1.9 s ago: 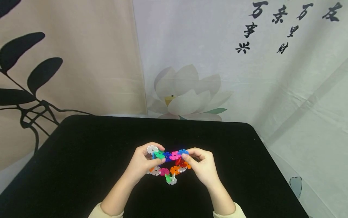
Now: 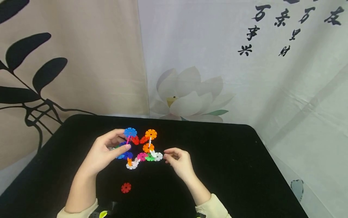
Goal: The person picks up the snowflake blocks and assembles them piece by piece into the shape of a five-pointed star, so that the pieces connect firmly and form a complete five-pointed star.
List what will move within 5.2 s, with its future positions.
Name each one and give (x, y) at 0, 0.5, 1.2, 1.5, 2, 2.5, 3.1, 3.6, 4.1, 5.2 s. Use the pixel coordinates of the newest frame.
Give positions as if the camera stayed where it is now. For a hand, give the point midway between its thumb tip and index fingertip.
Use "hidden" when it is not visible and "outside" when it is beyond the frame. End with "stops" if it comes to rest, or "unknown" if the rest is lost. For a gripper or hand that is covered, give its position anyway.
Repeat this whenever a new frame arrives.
multicolored snowflake block star assembly: (139, 150) (110, 140) (110, 141) (117, 140) (137, 142) (160, 155) (166, 158) (166, 157) (166, 158) (176, 167)
red snowflake block: (126, 188) (126, 188) (128, 188) (131, 185) (154, 163) (173, 152) (174, 152) (174, 154) (172, 155) (178, 163)
left hand: (126, 138) (94, 132) (95, 131) (102, 131) (126, 133) (154, 146) (161, 150) (160, 149) (161, 150) (168, 157)
right hand: (161, 154) (128, 181) (127, 186) (131, 183) (155, 162) (172, 153) (173, 153) (173, 153) (172, 155) (180, 148)

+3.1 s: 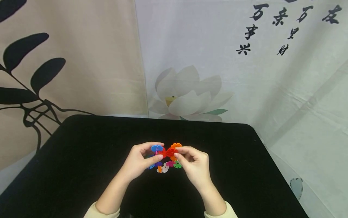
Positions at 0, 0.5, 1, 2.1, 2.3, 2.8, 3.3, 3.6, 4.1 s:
multicolored snowflake block star assembly: (165, 157) (165, 157) (165, 157) (174, 166) (174, 166) (172, 166) stops
red snowflake block: (172, 152) (172, 154) (171, 155) (176, 163) (176, 163) (172, 159) stops
left hand: (160, 149) (159, 148) (160, 150) (167, 157) (167, 156) (162, 153) stops
right hand: (172, 152) (172, 153) (171, 154) (179, 148) (176, 152) stops

